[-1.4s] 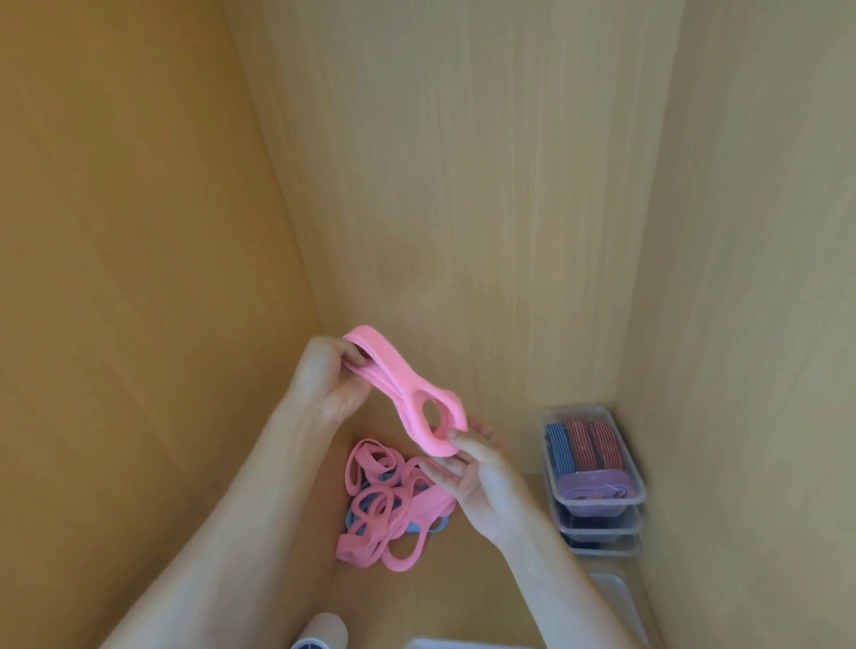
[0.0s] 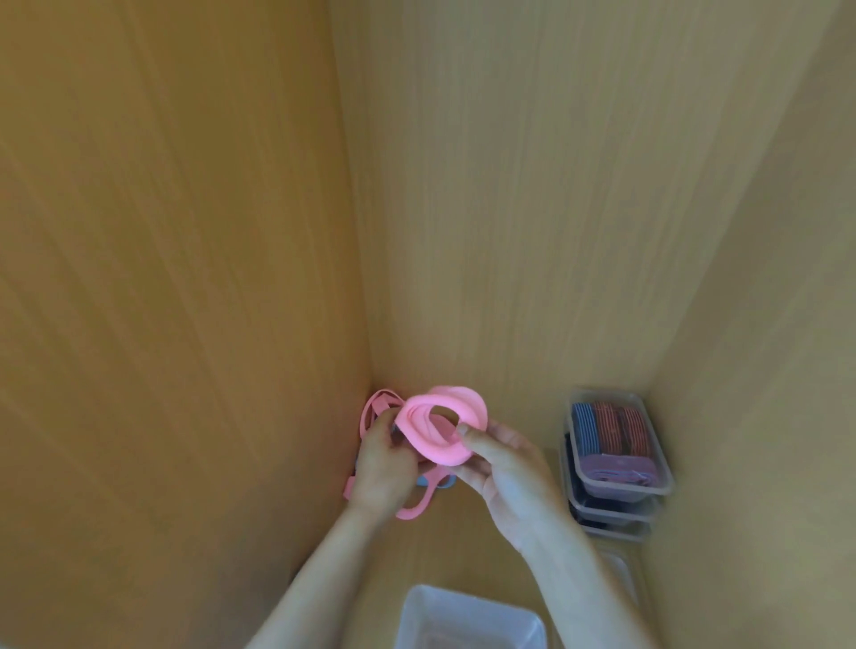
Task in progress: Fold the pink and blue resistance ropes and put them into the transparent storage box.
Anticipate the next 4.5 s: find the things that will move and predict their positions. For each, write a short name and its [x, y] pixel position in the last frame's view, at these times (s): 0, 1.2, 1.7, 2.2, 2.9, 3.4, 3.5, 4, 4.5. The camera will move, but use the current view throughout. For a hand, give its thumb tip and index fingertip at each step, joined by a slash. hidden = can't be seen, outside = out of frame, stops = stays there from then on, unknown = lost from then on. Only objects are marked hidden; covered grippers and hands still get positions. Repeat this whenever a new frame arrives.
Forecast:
pink resistance rope bundle: [441, 424] [431, 441] [434, 453] [451, 472] [476, 564] [479, 637] [475, 648] outside outside
right hand: [454, 431]/[450, 415] [451, 447]/[447, 426] [451, 433]/[441, 421] [471, 468]/[462, 441] [483, 559]/[475, 556] [483, 634]/[501, 604] [472, 647]/[497, 615] outside/[490, 617] outside

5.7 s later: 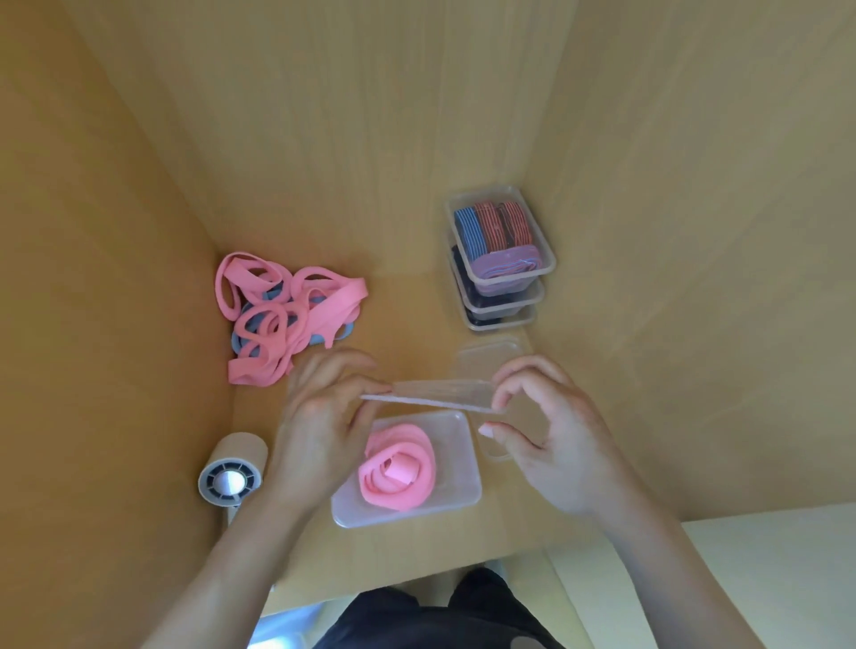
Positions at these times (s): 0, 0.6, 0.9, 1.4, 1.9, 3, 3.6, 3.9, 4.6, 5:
pink resistance rope bundle: [397, 467] [397, 467] [397, 467] [397, 467] [397, 467] [393, 470] [397, 425] [394, 411] [388, 356] [489, 200]
transparent storage box: [407, 468] [407, 468] [407, 468] [407, 468] [407, 468] [395, 465] [396, 429] [398, 413] [400, 356] [495, 198]
transparent box lid: [433, 395] [400, 452] [410, 462] [413, 462] [408, 463] [399, 457] [406, 411] [409, 395] [406, 337] [501, 187]
left hand: [374, 392]/[385, 391] [361, 437]/[346, 405] [374, 444]/[359, 413] [369, 444]/[379, 412] [391, 449]/[380, 408] [334, 436]/[334, 397] [383, 437]/[350, 373] [372, 399]/[360, 355] [335, 335]/[359, 324] [334, 381]/[350, 366]
right hand: [487, 421]/[501, 411] [449, 412]/[452, 404] [456, 421]/[454, 410] [459, 424]/[443, 404] [430, 433]/[421, 405] [388, 519]/[388, 415] [389, 448]/[408, 364] [390, 431]/[399, 356] [400, 417]/[410, 335] [472, 265]/[493, 198]

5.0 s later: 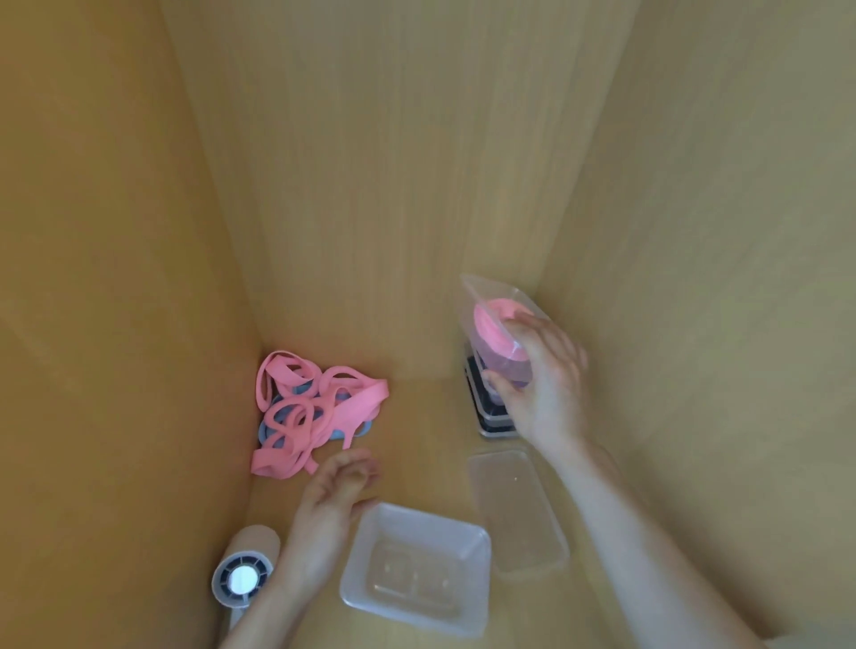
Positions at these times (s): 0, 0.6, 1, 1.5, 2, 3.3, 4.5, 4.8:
pink resistance rope bundle: [500, 327] [522, 324] stops
transparent storage box: [506, 325] [525, 325] stops
transparent box lid: [510, 316] [526, 320] stops
transparent storage box: [417, 567] [417, 567] [417, 567] [419, 567] [395, 538] stops
pink figure-eight resistance rope: hidden hidden hidden hidden [343, 389] [306, 405] [304, 383] [270, 369]
left hand: [358, 476]/[373, 462] [360, 508]/[378, 488] [354, 512]/[370, 491] [394, 582]/[384, 512] [359, 599]/[352, 533] [285, 540]/[300, 511] [258, 313]/[284, 314] [242, 280]/[263, 281]
right hand: [486, 378]/[504, 327] [506, 377]/[513, 335] [475, 387]/[480, 342] [402, 452]/[392, 440] [337, 433]/[340, 444] [314, 410]/[304, 386] [360, 353]/[349, 337] [365, 424]/[350, 419]

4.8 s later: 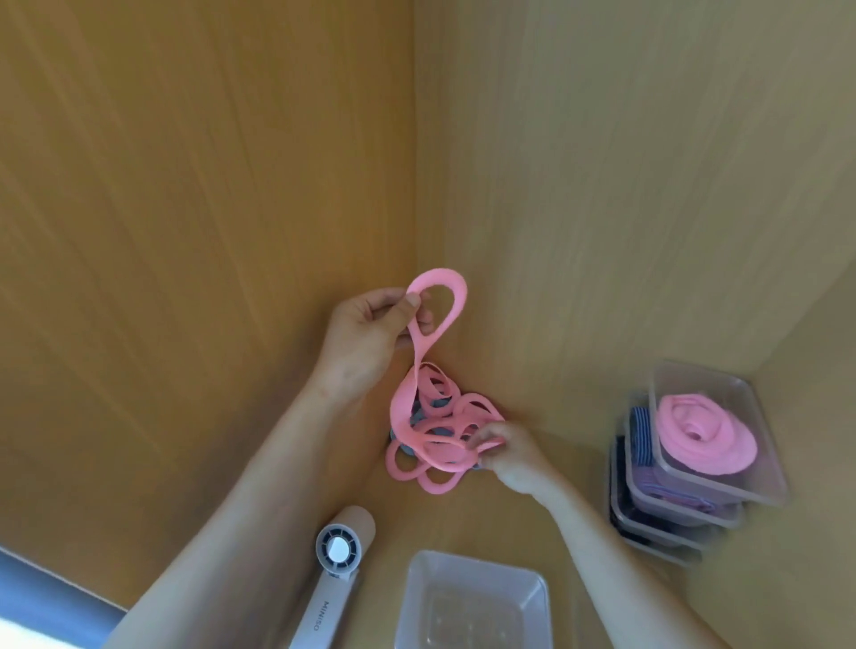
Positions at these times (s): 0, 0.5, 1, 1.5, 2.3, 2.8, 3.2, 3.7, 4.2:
pink figure-eight resistance rope: [411, 381] [390, 392] [381, 410] [418, 396] [466, 371] [448, 368] [420, 387] [390, 380] [396, 392]
pink figure-eight resistance rope: [441, 462] [442, 428] [448, 426] [496, 364] [495, 359] [463, 365] [429, 379] [391, 368] [389, 382]
pink figure-eight resistance rope: hidden hidden hidden hidden [480, 425] [480, 425] [480, 425] [452, 402] [429, 412]
left hand: [409, 301]/[425, 305] [381, 302]/[398, 306] [376, 333]/[393, 339] [402, 313]/[415, 316] [424, 240]/[460, 251] [441, 262]/[456, 282] [417, 275]/[424, 288] [385, 284]/[399, 309] [397, 283]/[409, 308]
right hand: [482, 461]/[469, 452] [426, 471]/[421, 464] [429, 432]/[422, 431] [499, 326]/[495, 321] [500, 266]/[489, 263] [502, 337]/[499, 337] [455, 481]/[451, 484] [427, 469]/[426, 435] [453, 396]/[453, 397]

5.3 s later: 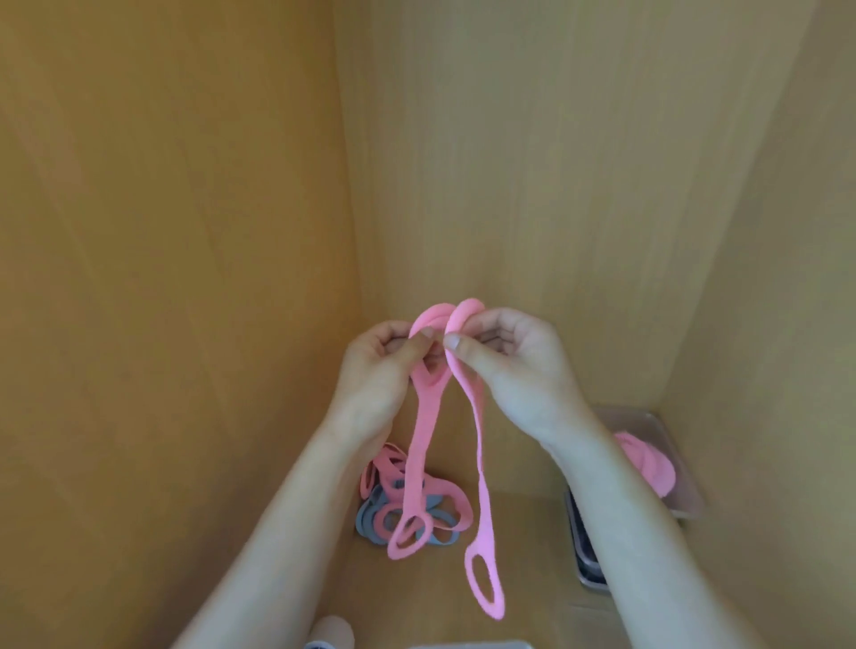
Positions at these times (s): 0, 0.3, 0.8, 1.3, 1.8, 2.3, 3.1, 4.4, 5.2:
pink figure-eight resistance rope: [421, 435] [457, 453] [463, 448] [452, 452] [477, 458] [487, 415] [490, 376] [483, 388] [477, 385]
pink figure-eight resistance rope: [424, 435] [460, 453] [466, 448] [456, 452] [480, 458] [490, 416] [493, 377] [488, 388] [481, 386]
pink figure-eight resistance rope: [481, 455] [462, 464] [479, 465] [472, 472] [488, 472] [497, 424] [512, 386] [507, 403] [501, 399]
left hand: [427, 335]/[434, 340] [441, 327]/[461, 340] [472, 344]/[474, 329] [460, 343]/[462, 324] [469, 325]/[481, 339] [486, 399]/[473, 361] [459, 458]/[469, 447] [437, 503]/[472, 485] [453, 505]/[483, 484]
right hand: [445, 342]/[454, 342] [444, 354]/[458, 358] [484, 356]/[502, 330] [483, 342]/[489, 325] [495, 326]/[503, 298] [501, 278]/[508, 262] [515, 236]/[530, 213] [497, 239]/[508, 215] [475, 237]/[485, 215]

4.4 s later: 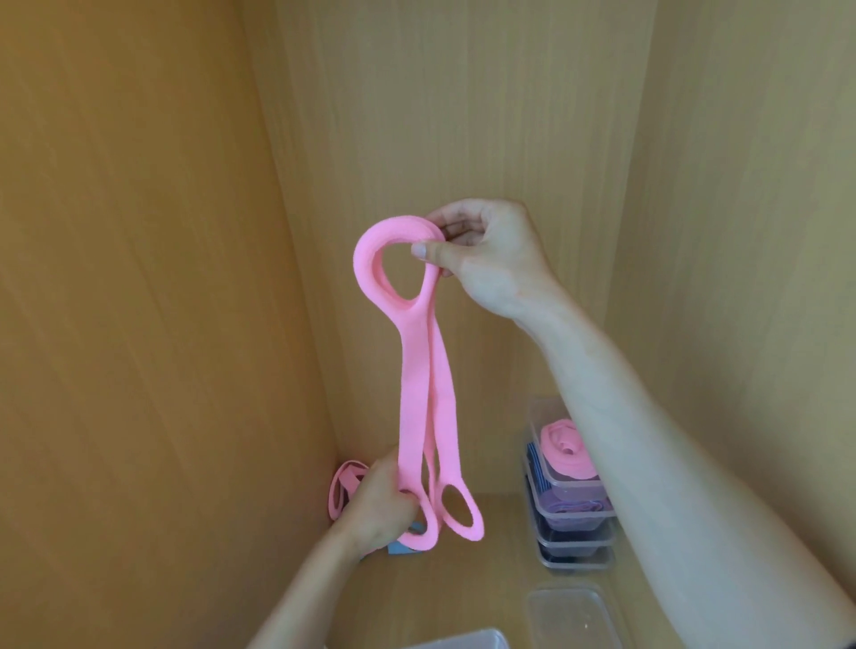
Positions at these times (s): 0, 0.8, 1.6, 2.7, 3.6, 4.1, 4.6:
pink figure-eight resistance rope: [421, 388] [416, 387] [441, 391] [419, 495] [436, 523] [429, 529] [422, 534]
pink figure-eight resistance rope: [425, 388] [420, 387] [444, 391] [419, 495] [436, 523] [429, 529] [422, 534]
pink figure-eight resistance rope: [416, 388] [412, 387] [438, 391] [419, 495] [436, 523] [429, 529] [422, 534]
left hand: [395, 504]/[426, 482] [411, 503]/[437, 481] [417, 522]/[433, 511] [405, 467]/[420, 471] [425, 511]/[429, 497] unknown
right hand: [413, 255]/[418, 235] [394, 256]/[398, 236] [453, 258]/[463, 245] [430, 501]/[428, 482] [484, 522]/[474, 524] unknown

